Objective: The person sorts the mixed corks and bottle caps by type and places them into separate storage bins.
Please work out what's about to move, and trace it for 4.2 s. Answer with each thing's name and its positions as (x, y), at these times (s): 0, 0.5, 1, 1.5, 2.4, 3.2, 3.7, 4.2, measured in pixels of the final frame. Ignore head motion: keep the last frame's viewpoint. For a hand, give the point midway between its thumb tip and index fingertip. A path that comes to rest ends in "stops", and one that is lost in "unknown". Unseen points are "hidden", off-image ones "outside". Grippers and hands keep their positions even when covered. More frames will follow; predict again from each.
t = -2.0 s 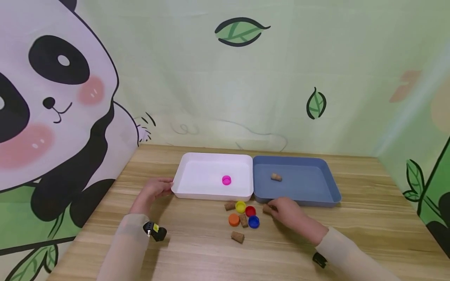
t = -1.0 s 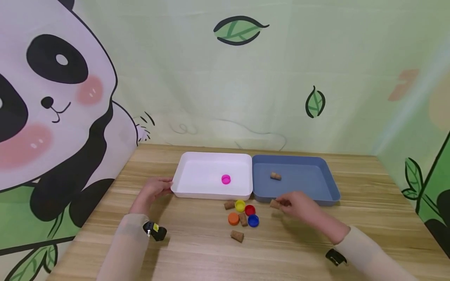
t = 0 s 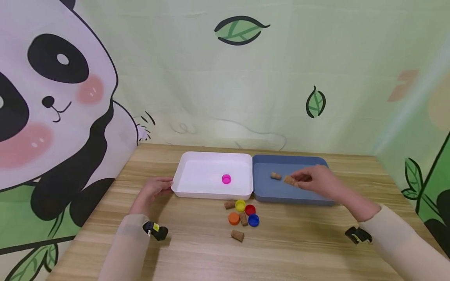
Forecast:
brown cork: (290, 180) (298, 162) (305, 145) (303, 137) (295, 143) (286, 159) (287, 166) (286, 172)
right hand: (285, 178) (294, 162) (299, 146) (297, 138) (289, 144) (281, 158) (281, 166) (281, 170)

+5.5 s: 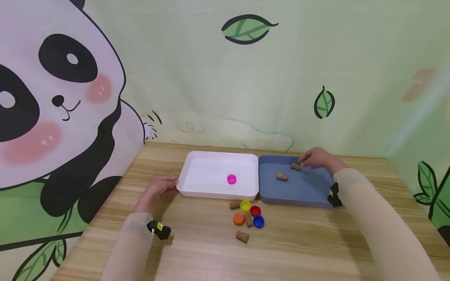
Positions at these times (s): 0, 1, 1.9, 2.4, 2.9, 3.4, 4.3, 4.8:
right hand: (293, 161) (294, 159) (271, 209) (260, 215) (255, 215) stops

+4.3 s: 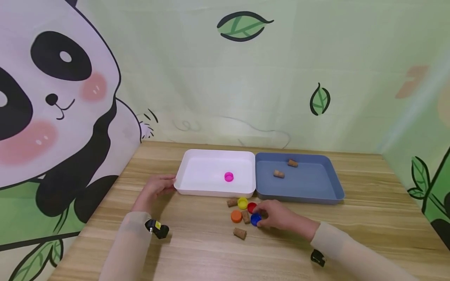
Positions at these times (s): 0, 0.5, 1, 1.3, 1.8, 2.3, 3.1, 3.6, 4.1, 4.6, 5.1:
blue bottle cap: (256, 220) (257, 218) (258, 214) (259, 210) (261, 194) (261, 178) (259, 146) (254, 140) (246, 141) (242, 144) (239, 149)
right hand: (249, 214) (251, 212) (252, 209) (253, 205) (254, 190) (255, 175) (254, 146) (250, 140) (243, 140) (239, 142) (235, 148)

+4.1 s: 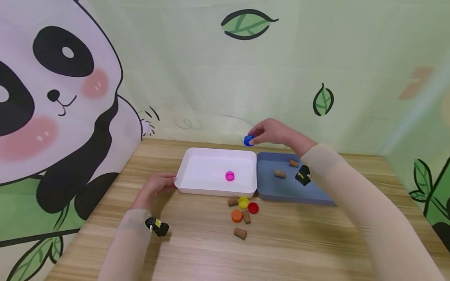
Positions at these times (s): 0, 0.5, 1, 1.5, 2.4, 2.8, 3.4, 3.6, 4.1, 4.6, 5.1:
blue bottle cap: (249, 140) (245, 143) (241, 148) (238, 155) (240, 168) stops
right hand: (245, 140) (241, 142) (237, 147) (234, 153) (236, 165) (237, 166) (236, 165) (236, 163) (237, 154) (243, 165) (246, 184)

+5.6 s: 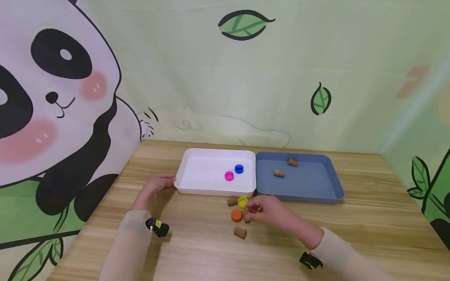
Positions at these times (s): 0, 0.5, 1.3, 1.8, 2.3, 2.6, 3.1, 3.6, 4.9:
brown cork: (240, 233) (240, 233) (239, 232) (239, 233) (243, 229) (249, 224) (259, 211) (272, 186) (298, 138)
right hand: (241, 208) (238, 225) (239, 230) (239, 230) (240, 225) (245, 220) (254, 208) (267, 185) (292, 140)

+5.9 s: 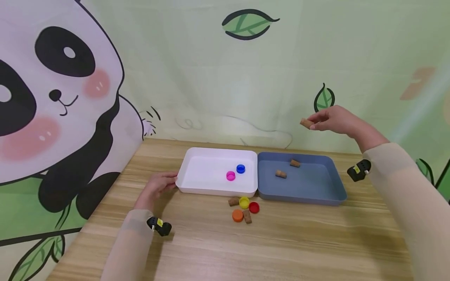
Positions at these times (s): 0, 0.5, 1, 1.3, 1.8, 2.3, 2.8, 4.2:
brown cork: (307, 123) (309, 133) (308, 145) (308, 151) (308, 162) (308, 171) (308, 174) (307, 169)
right hand: (301, 126) (303, 134) (301, 146) (302, 151) (303, 162) (302, 169) (302, 172) (310, 162)

